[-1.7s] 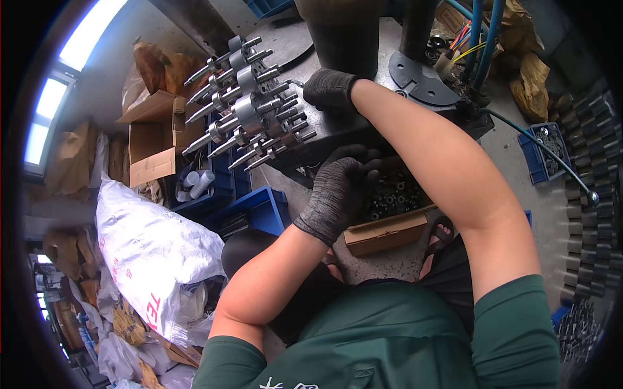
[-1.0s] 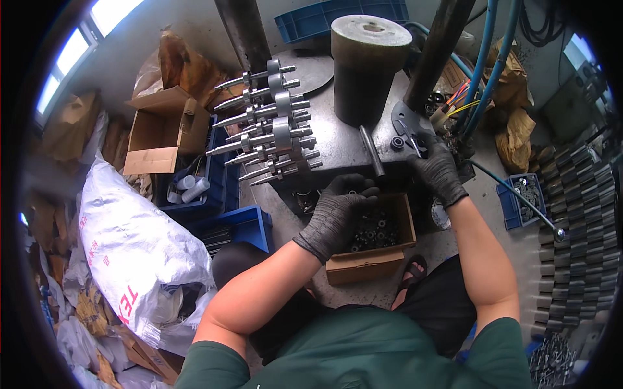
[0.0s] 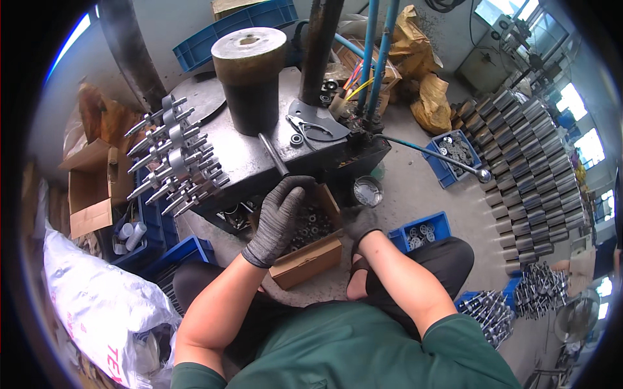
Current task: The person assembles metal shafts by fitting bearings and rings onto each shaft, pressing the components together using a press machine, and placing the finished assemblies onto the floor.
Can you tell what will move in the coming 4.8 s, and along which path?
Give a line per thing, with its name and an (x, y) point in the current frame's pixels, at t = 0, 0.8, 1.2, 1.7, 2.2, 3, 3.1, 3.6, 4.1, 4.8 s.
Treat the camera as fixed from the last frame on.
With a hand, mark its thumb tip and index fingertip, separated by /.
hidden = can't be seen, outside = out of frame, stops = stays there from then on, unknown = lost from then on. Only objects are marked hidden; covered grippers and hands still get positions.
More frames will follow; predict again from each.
steel shaft with rotor disc: (176, 164) (176, 164) (176, 164) (176, 164) (176, 164) (182, 176) (182, 175) (202, 182) (267, 224) (269, 218)
left hand: (295, 191)/(306, 184) (211, 177)/(236, 170) (197, 194)/(224, 188) (214, 192)/(235, 190) (182, 201)/(192, 191) (195, 174)/(183, 164) (200, 174)/(185, 162) (220, 183)/(206, 174) (283, 215)/(275, 208) (282, 208)/(275, 204)
right hand: (346, 204)/(342, 204) (282, 236)/(274, 225) (282, 234)/(281, 222) (280, 237)/(279, 225) (276, 241)/(269, 228) (289, 243)/(282, 231) (292, 242)/(285, 231) (277, 149)/(276, 141) (291, 122)/(289, 121) (286, 147)/(292, 140)

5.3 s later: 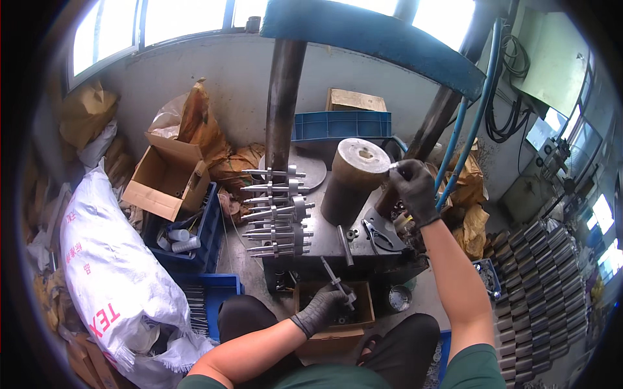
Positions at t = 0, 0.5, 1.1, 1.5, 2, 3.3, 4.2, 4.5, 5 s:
steel shaft with rotor disc: (340, 286) (360, 261) (386, 124) (390, 132) stops
blue press lever with metal knob: (459, 273) (459, 273) (461, 267) (455, 282) (454, 282) (448, 285) (456, 277) (479, 254) (454, 284)
small metal bearing: (394, 167) (388, 155) (388, 155) (388, 155) (388, 155) (388, 155) (388, 155) hidden hidden
left hand: (347, 294)/(348, 287) (364, 278)/(360, 254) (393, 140)/(387, 124) (396, 145)/(389, 128) (394, 146)/(391, 127) (390, 143)/(380, 123) (389, 143)/(381, 127) (394, 142)/(384, 130) (393, 142)/(382, 133)
right hand: (392, 171)/(395, 172) (406, 180)/(410, 174) (462, 298)/(464, 276) (457, 322)/(455, 316) (457, 321)/(457, 319) (454, 329)/(452, 327) (468, 314)/(462, 307) (504, 235)/(505, 224) (458, 327)/(454, 322)

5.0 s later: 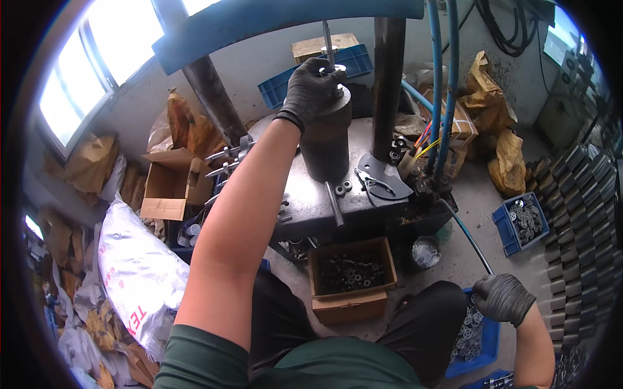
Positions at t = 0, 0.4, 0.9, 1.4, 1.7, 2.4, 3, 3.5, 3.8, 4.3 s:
steel shaft with rotor disc: (332, 65) (330, 68) (329, 67) (329, 68) (329, 70) (366, 241) (380, 322) (361, 289) (384, 294) (518, 327)
blue press lever with metal knob: (468, 238) (469, 234) (470, 226) (472, 221) (483, 193) (510, 233) stops
left hand: (347, 74)/(334, 69) (345, 77)/(331, 71) (345, 75)/(333, 71) (344, 78)/(331, 71) (346, 76)/(335, 72) (374, 238)/(376, 229) (378, 333)/(394, 305) (369, 298)/(373, 273) (379, 313)/(381, 287) (378, 261)/(375, 237)
right hand: (480, 296)/(477, 286) (488, 282)/(482, 272) (489, 277)/(482, 266) (502, 247)/(497, 233) (526, 145)/(525, 133) (505, 192)/(507, 184) (404, 296)/(359, 299) (429, 314)/(415, 288) (400, 298)/(393, 275) (542, 315)/(529, 307)

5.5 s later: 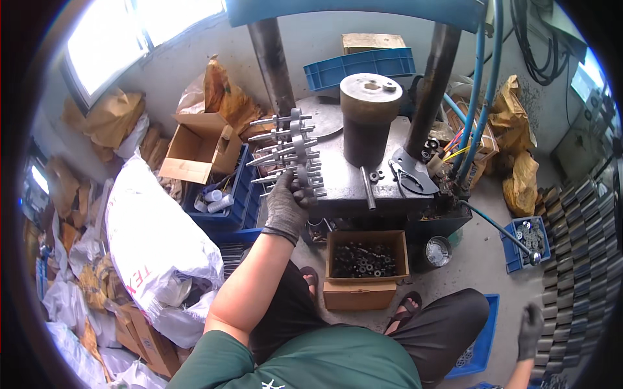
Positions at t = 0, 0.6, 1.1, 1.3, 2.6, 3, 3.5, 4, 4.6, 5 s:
steel shaft with rotor disc: (300, 176) (373, 224) (368, 224) (381, 220) (393, 65) stops
blue press lever with metal knob: (498, 228) (498, 228) (498, 228) (504, 222) (534, 189) (527, 198) (510, 213) (503, 217) (498, 236) (504, 229)
small metal bearing: (381, 174) (392, 177) (425, 141) (410, 82) hidden (402, 86) (402, 86) hidden hidden hidden
left hand: (296, 167)/(299, 174) (376, 227)/(376, 214) (376, 234)/(384, 223) (386, 230)/(392, 218) (403, 78)/(397, 60) (405, 75)/(400, 55) (408, 76)/(401, 57) (408, 74)/(399, 56) (405, 75)/(397, 56) (404, 79)/(397, 58)
right hand: (527, 322)/(532, 313) (395, 187)/(391, 177) (409, 138)/(409, 135) (411, 86)/(411, 82) (544, 170)/(545, 163) (540, 186)/(544, 171) (514, 246)/(514, 227) (512, 263)/(510, 248) (499, 292)/(499, 288) (509, 281)/(505, 271)

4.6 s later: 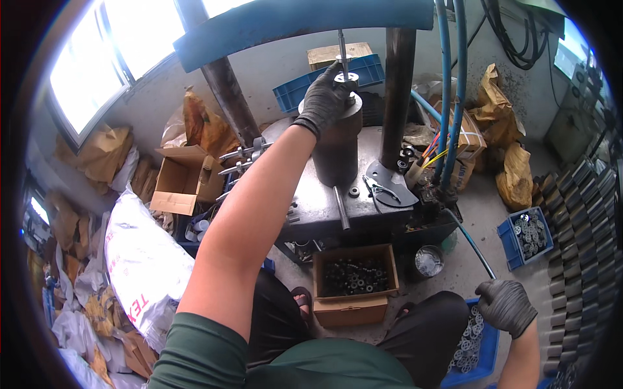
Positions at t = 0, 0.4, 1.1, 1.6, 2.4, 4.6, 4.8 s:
steel shaft with rotor disc: (346, 74) (346, 73) (346, 75) (349, 75) (346, 75) (336, 294) (363, 293)
blue press lever with metal knob: (471, 245) (474, 240) (474, 231) (475, 244) (486, 213) (486, 234) (486, 234)
left hand: (356, 85)/(347, 65) (357, 89)/(348, 68) (356, 82)/(352, 72) (358, 83)/(353, 74) (360, 88)/(353, 79) (337, 302)/(334, 274) (351, 276)/(351, 242)
right hand: (483, 299)/(482, 294) (491, 288)/(486, 277) (495, 262)/(491, 251) (486, 291)/(482, 281) (521, 189)/(520, 176) (347, 287)/(338, 278) (380, 298)/(378, 280)

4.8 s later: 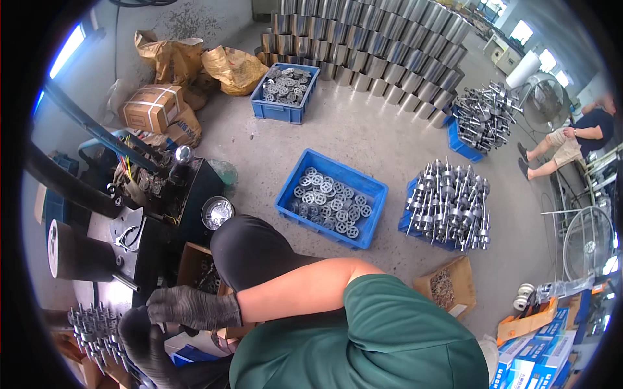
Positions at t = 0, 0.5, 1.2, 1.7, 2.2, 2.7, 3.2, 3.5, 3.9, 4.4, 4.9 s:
steel shaft with rotor disc: (165, 326) (349, 198) hidden hidden hidden hidden hidden hidden hidden hidden hidden
steel shaft with rotor disc: hidden hidden hidden (126, 334) (134, 337) (142, 321) (142, 305) (121, 306) (41, 254) (45, 223) (43, 229)
blue press lever with metal knob: (175, 169) (175, 169) (175, 169) (175, 169) (175, 169) (175, 169) (171, 173) (168, 176) (165, 179) (163, 181) (167, 185)
small metal bearing: (125, 263) (125, 263) (125, 263) (125, 263) (123, 260) (90, 252) (59, 229) (52, 239) (52, 239) hidden hidden
left hand: (153, 326)/(131, 309) (127, 338)/(127, 335) (135, 355)/(123, 354) (124, 333)/(126, 332) (143, 330)/(139, 331) (139, 316)/(140, 308) (148, 307)/(144, 291) (125, 311)/(121, 294) (50, 251)/(41, 248) (50, 218)/(43, 212) (53, 229)/(44, 221)
right hand: (158, 324)/(150, 314) (342, 177)/(336, 176) (417, 190)/(415, 174) (235, 194)/(227, 186) (129, 260)/(126, 257) (94, 249)/(92, 244) (61, 223)/(60, 214) (61, 218)/(58, 207) (179, 195)/(173, 177) (175, 189)/(169, 175) (190, 202)/(185, 187)

